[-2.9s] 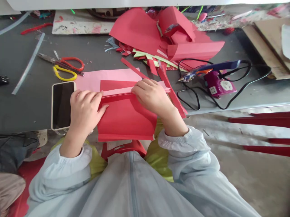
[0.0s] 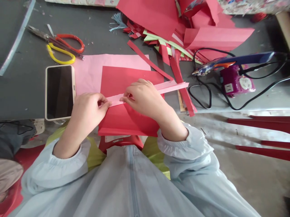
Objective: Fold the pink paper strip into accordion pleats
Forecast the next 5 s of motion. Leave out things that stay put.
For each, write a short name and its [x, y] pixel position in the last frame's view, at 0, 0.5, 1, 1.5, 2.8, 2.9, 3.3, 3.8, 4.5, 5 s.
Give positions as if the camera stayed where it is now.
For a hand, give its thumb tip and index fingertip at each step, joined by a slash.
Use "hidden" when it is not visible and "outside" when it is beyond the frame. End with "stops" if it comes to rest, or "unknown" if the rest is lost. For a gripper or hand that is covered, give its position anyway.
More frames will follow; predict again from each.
pleated pink paper strip: [134, 96] [133, 96] [132, 96] [133, 96] [134, 97] [133, 98] [130, 91] [131, 86] [128, 94] [124, 94]
left hand: [109, 102]/[107, 106] [104, 102]/[103, 104] [104, 102]/[102, 104] [104, 103]/[102, 105] [111, 108]/[109, 107] [110, 106]/[109, 106] [108, 101]/[105, 102] [104, 99]/[98, 92] [110, 94]/[106, 91] [112, 95]/[107, 89]
right hand: [122, 98]/[128, 100] [123, 96]/[127, 101] [122, 97]/[127, 101] [123, 98]/[127, 100] [124, 99]/[121, 100] [126, 100]/[122, 103] [118, 95]/[117, 97] [127, 84]/[123, 88] [119, 90]/[120, 95] [119, 88]/[121, 96]

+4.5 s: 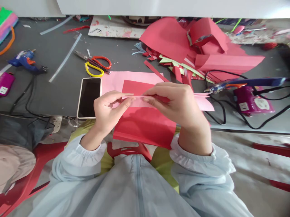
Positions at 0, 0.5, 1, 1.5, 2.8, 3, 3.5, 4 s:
left hand: [138, 99]/[133, 97] [139, 100]/[134, 96] [136, 101]/[132, 95] [129, 95]/[130, 97] [130, 106]/[130, 105] [131, 106]/[130, 106] [127, 104]/[128, 104] [130, 104]/[130, 103]
right hand: [144, 97]/[142, 102] [143, 96]/[143, 102] [143, 98]/[144, 103] [144, 99]/[145, 103] [140, 102]/[139, 106] [136, 103]/[136, 108] [143, 99]/[142, 102] [136, 100]/[135, 102]

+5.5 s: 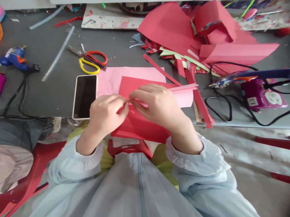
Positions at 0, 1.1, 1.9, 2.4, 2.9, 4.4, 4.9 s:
pleated pink paper strip: [143, 101] [150, 96] [144, 97] [136, 102] [135, 104] [133, 105] [132, 104]
left hand: [126, 103]/[125, 105] [120, 102]/[121, 103] [126, 101]/[126, 102] [133, 104]/[130, 103] [134, 105]/[130, 107] [137, 106]/[132, 106] [135, 105]/[133, 106]
right hand: [135, 100]/[132, 102] [151, 93]/[146, 96] [142, 95]/[140, 98] [141, 99]/[140, 102] [139, 99]/[140, 104] [143, 100]/[142, 105] [144, 100]/[140, 106]

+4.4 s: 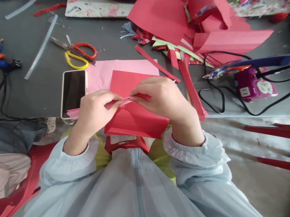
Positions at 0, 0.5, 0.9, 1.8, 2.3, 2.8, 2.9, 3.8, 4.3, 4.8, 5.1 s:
pleated pink paper strip: [123, 102] [123, 101] [118, 103] [114, 106] [113, 108] [111, 109] [111, 109] [124, 89] [115, 97] stops
left hand: [127, 102]/[123, 103] [125, 101]/[124, 103] [120, 100]/[121, 104] [124, 100]/[124, 102] [122, 103]/[122, 107] [124, 103]/[122, 105] [124, 102]/[122, 105] [141, 83]/[138, 91] [142, 82]/[140, 89] [144, 83]/[141, 89] [142, 84]/[140, 92]
right hand: [134, 96]/[133, 101] [135, 95]/[131, 102] [135, 97]/[134, 100] [133, 97]/[132, 103] [130, 101]/[132, 105] [132, 100]/[132, 104] [132, 100]/[132, 104] [153, 84]/[151, 87] [154, 83]/[150, 84] [152, 83]/[149, 86] [152, 83]/[151, 89]

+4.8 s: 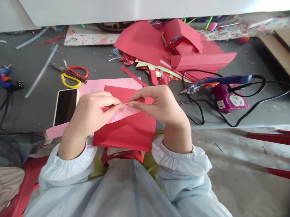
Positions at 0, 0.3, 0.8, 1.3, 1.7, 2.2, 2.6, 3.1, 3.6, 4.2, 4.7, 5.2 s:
pleated pink paper strip: [97, 118] [97, 118] [96, 120] [96, 121] [94, 123] [93, 122] [91, 123] [94, 122] [97, 94] [117, 120] [124, 109] [121, 111]
left hand: [122, 105]/[121, 109] [121, 105]/[121, 111] [118, 105]/[118, 110] [121, 104]/[122, 107] [125, 106]/[122, 107] [124, 105]/[122, 107] [121, 104]/[121, 109] [122, 103]/[122, 106] [107, 95]/[114, 94] [139, 131]/[135, 117] [140, 134]/[134, 117] [138, 131]/[128, 115]
right hand: [129, 104]/[127, 107] [129, 104]/[129, 108] [131, 104]/[130, 105] [133, 103]/[128, 100] [129, 103]/[127, 105] [130, 103]/[128, 105] [132, 98]/[128, 106] [131, 99]/[131, 104] [148, 77]/[143, 94] [152, 99]/[151, 102] [161, 100]/[162, 102] [148, 110]/[142, 104]

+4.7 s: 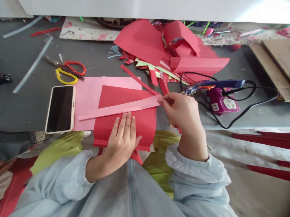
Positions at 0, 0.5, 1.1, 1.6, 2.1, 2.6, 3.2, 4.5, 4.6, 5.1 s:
left hand: [139, 135]/[133, 117] [137, 131]/[127, 115] [107, 128]/[98, 119] [100, 129]/[88, 122] [101, 129]/[89, 122] [119, 129]/[114, 118] [104, 131]/[93, 123] [89, 119]/[88, 121] [91, 120]/[89, 121] [91, 117]/[89, 109]
right hand: [160, 101]/[161, 103] [147, 110]/[142, 104] [134, 121]/[130, 114] [135, 121]/[130, 115] [136, 121]/[130, 115] [134, 122]/[129, 114] [134, 124]/[130, 116] [120, 119]/[114, 111] [109, 121]/[105, 111] [105, 109]/[103, 109]

